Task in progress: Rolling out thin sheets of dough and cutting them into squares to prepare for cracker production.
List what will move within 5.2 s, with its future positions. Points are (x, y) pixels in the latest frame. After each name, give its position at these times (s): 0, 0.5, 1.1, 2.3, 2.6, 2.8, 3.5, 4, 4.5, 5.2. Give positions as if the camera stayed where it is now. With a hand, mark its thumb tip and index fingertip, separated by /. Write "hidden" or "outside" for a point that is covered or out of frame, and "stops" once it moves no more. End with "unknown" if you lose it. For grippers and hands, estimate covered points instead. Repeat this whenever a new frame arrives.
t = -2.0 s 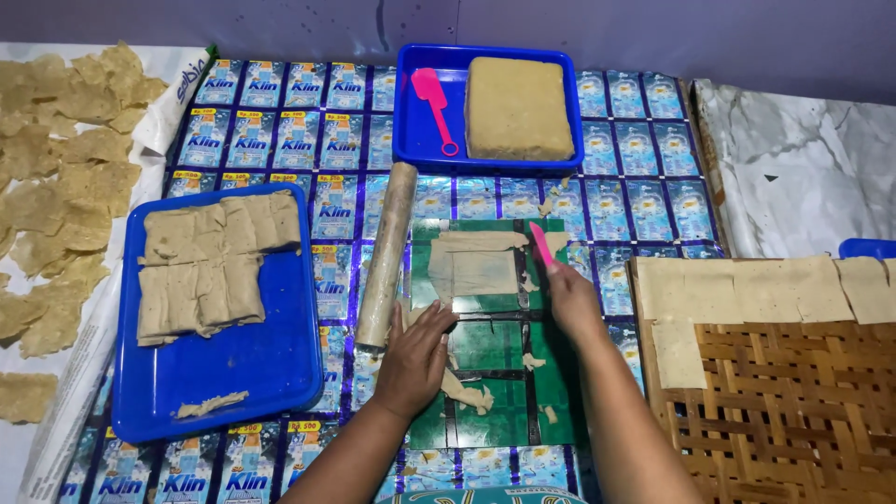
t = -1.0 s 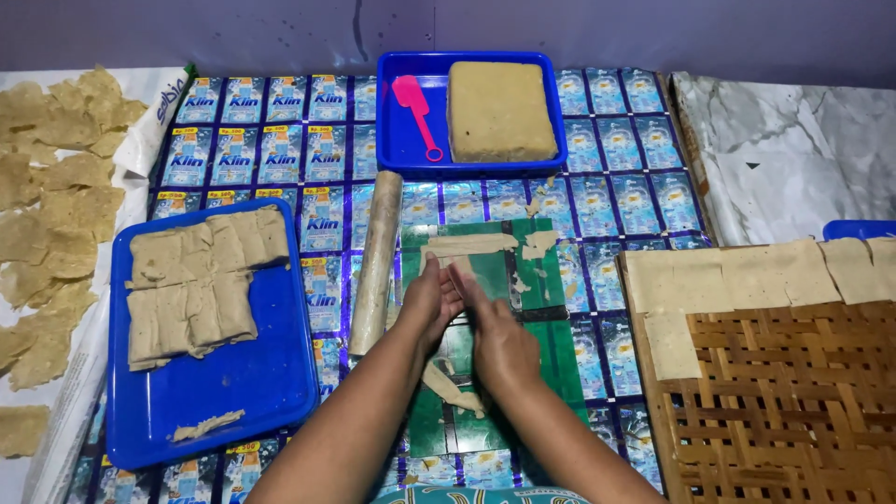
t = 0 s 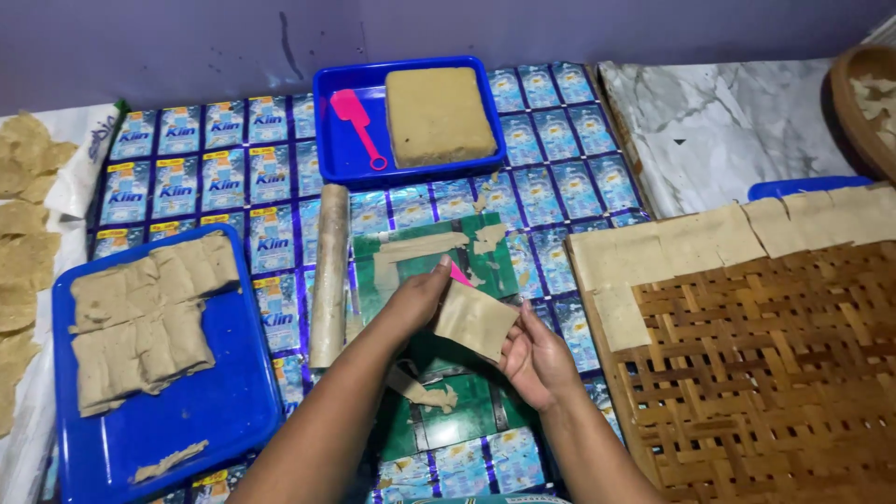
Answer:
pink plastic spatula: (459, 276) (459, 276) (459, 276) (459, 276) (459, 276) (459, 276) (459, 276) (457, 293) (500, 289) (527, 258)
thin dough square: (476, 321) (651, 305) (656, 302) (657, 312) stops
thin dough sheet: (417, 248) (417, 248) (417, 248) (417, 248) (417, 248) (417, 248) (417, 248) (417, 248) (441, 239) (447, 244)
left hand: (450, 259)/(450, 293) (525, 357)/(527, 337) (528, 363)/(528, 339) (528, 360)/(528, 339) (528, 361)/(528, 341) (527, 360)/(529, 341) (501, 349)/(509, 335) (375, 329)/(366, 318) (430, 252)/(424, 232) (450, 267)/(437, 229)
right hand: (529, 307)/(505, 308) (689, 295)/(676, 304) (688, 321)/(677, 316) (687, 330)/(678, 320) (684, 332)/(678, 318) (684, 334)/(682, 316) (566, 332)/(564, 331) (485, 325)/(493, 314) (524, 331)/(522, 312) (528, 300)/(535, 287)

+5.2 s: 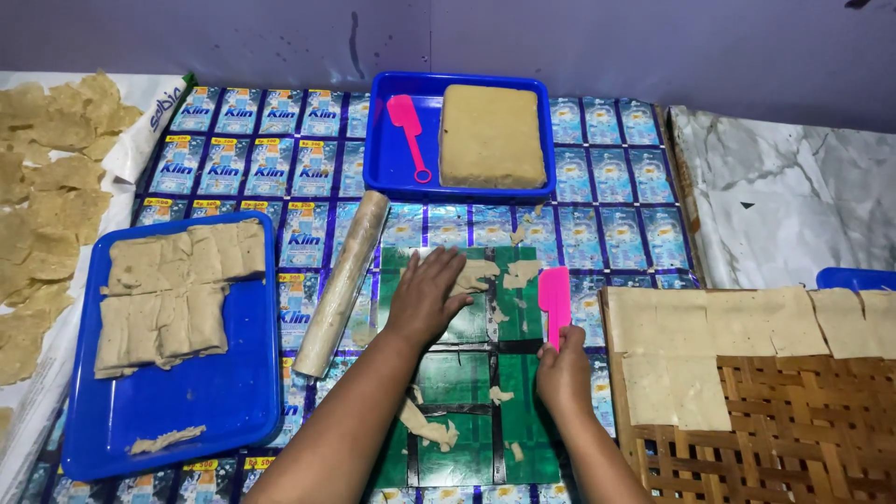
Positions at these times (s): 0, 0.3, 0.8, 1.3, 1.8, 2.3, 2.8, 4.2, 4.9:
pink plastic spatula: (556, 304) (519, 281) (473, 331) (406, 313) (471, 307) (457, 274) (554, 251) (531, 260) (531, 260)
plastic-wrapped rolling pin: (342, 284) (342, 284) (342, 284) (342, 284) (342, 284) (342, 284) (342, 284) (452, 262) (449, 269)
thin dough sheet: (473, 274) (477, 267) (443, 275) (443, 275) (442, 275) (458, 263) (470, 267) (420, 273) (420, 273)
left hand: (472, 301)/(465, 258) (471, 281)/(471, 253) (383, 325)/(394, 307) (377, 345)/(383, 320) (414, 329)/(406, 282) (430, 283)/(435, 253) (480, 283)/(478, 246) (426, 273)/(432, 246) (407, 227)/(401, 223)
right hand: (550, 346)/(559, 333) (519, 324)/(523, 310) (520, 356)/(509, 348) (443, 341)/(436, 331) (515, 341)/(499, 324) (494, 292)/(495, 290) (564, 295)/(566, 286) (476, 233)/(492, 240) (485, 222)/(489, 209)

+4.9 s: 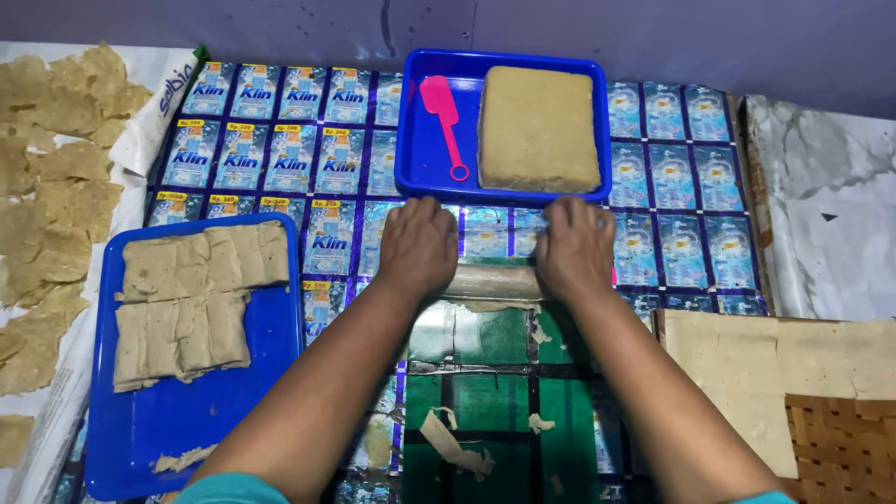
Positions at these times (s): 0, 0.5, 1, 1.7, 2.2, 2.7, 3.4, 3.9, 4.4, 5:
plastic-wrapped rolling pin: (494, 281) (488, 289) (480, 316) (481, 332) (485, 293) (477, 320) (465, 339) (470, 312) (467, 320) (458, 371)
left hand: (453, 238)/(445, 232) (438, 252)/(441, 228) (436, 293)/(433, 261) (442, 310)/(437, 276) (430, 240)/(424, 200) (438, 299)/(431, 265) (430, 316)/(421, 279) (433, 279)/(422, 246) (426, 303)/(422, 262) (423, 397)/(417, 352)
right hand: (540, 235)/(546, 221) (530, 250)/(532, 205) (522, 292)/(526, 251) (524, 309)/(525, 269) (520, 233)/(538, 190) (511, 293)/(527, 258) (501, 322)/(535, 281) (506, 278)/(525, 240) (501, 301)/(512, 258) (499, 400)/(521, 348)

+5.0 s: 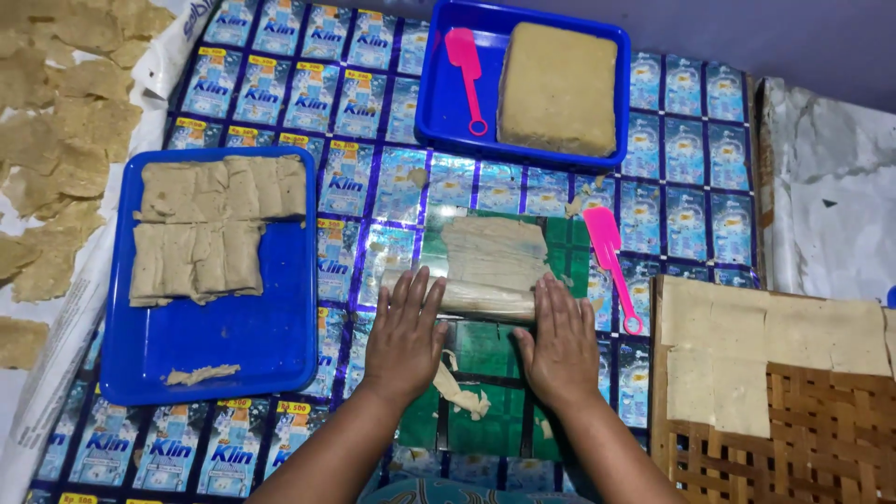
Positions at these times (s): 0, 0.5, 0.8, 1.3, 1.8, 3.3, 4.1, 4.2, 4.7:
pink plastic spatula: (612, 260) (603, 196) (608, 223) (605, 274) (595, 330) (553, 274) (499, 297) (489, 304) (483, 293)
plastic-wrapped rolling pin: (480, 298) (512, 238) (505, 262) (416, 238) (418, 251) (416, 244) stops
left hand: (445, 323)/(442, 279) (480, 196)/(454, 167) (465, 277)/(461, 238) (410, 305)/(376, 261) (405, 317)/(391, 279) stops
right hand: (515, 330)/(539, 282) (597, 192)/(612, 176) (598, 247)/(627, 241) (596, 291)/(607, 298) (589, 343)/(599, 340) (551, 288)/(562, 285) (496, 316)/(509, 317) (486, 323)/(498, 325) (480, 313)/(491, 312)

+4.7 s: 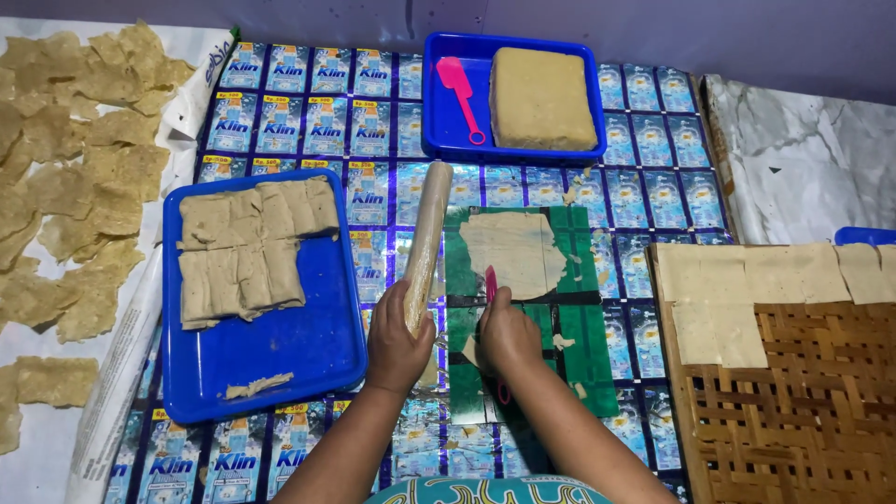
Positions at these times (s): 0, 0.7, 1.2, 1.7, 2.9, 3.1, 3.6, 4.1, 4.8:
pink plastic spatula: (491, 290) (488, 232) (581, 230) (586, 235) (501, 233) (505, 233) (569, 275) (555, 276) (568, 272)
right hand: (490, 309)/(499, 308) (487, 246)/(496, 246) (593, 246)/(591, 241) (596, 238)/(597, 238) (508, 238)/(510, 233) (515, 238)/(515, 236) (582, 283)/(582, 279) (563, 277)/(566, 279) (587, 287)/(568, 269)

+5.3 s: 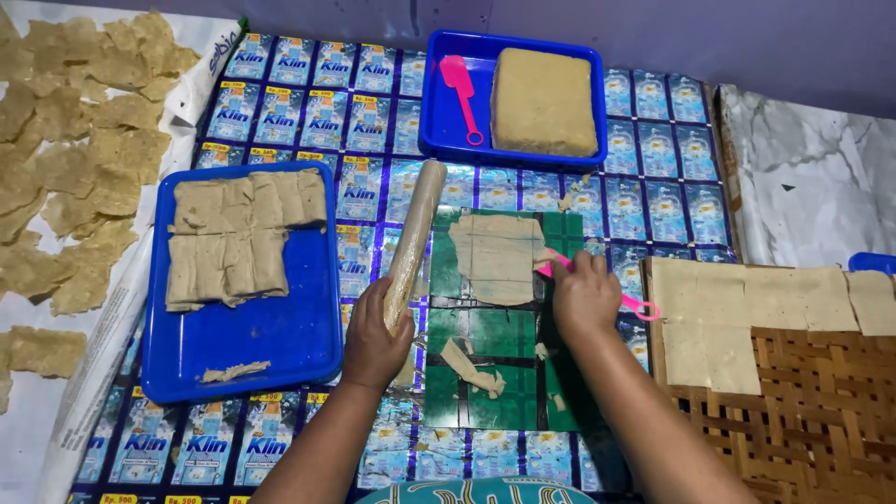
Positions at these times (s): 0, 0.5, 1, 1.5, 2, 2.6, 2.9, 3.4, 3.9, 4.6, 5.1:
pink plastic spatula: (567, 267) (572, 255) (528, 313) (551, 282) (553, 276) (498, 266) (536, 279) stops
thin dough sheet: (500, 259) (500, 259) (500, 259) (500, 259) (500, 259) (475, 267) (478, 258) (542, 302) (727, 397) (772, 343) (781, 352)
curved dough offcut: hidden (503, 295) (503, 294) (476, 303) stops
small dough scrap: (543, 258) (567, 212) stops
left hand: (406, 315)/(390, 282) (407, 314)/(393, 282) (408, 315)/(392, 283) (407, 308)/(398, 281) (493, 259)/(503, 255) (457, 232)/(495, 252) (455, 223)/(472, 248) (530, 235)/(531, 281) (618, 373)/(619, 343) (619, 382)/(619, 352) (619, 383)/(619, 352)
right hand: (563, 273)/(554, 267) (568, 263)/(580, 269) (521, 325)/(526, 332) (543, 296)/(549, 308) (546, 285)/(544, 299) (502, 310)/(514, 297) (529, 320)/(547, 302) (612, 300)/(570, 296) (773, 395)/(744, 378) (813, 365)/(801, 353) (819, 375)/(809, 361)

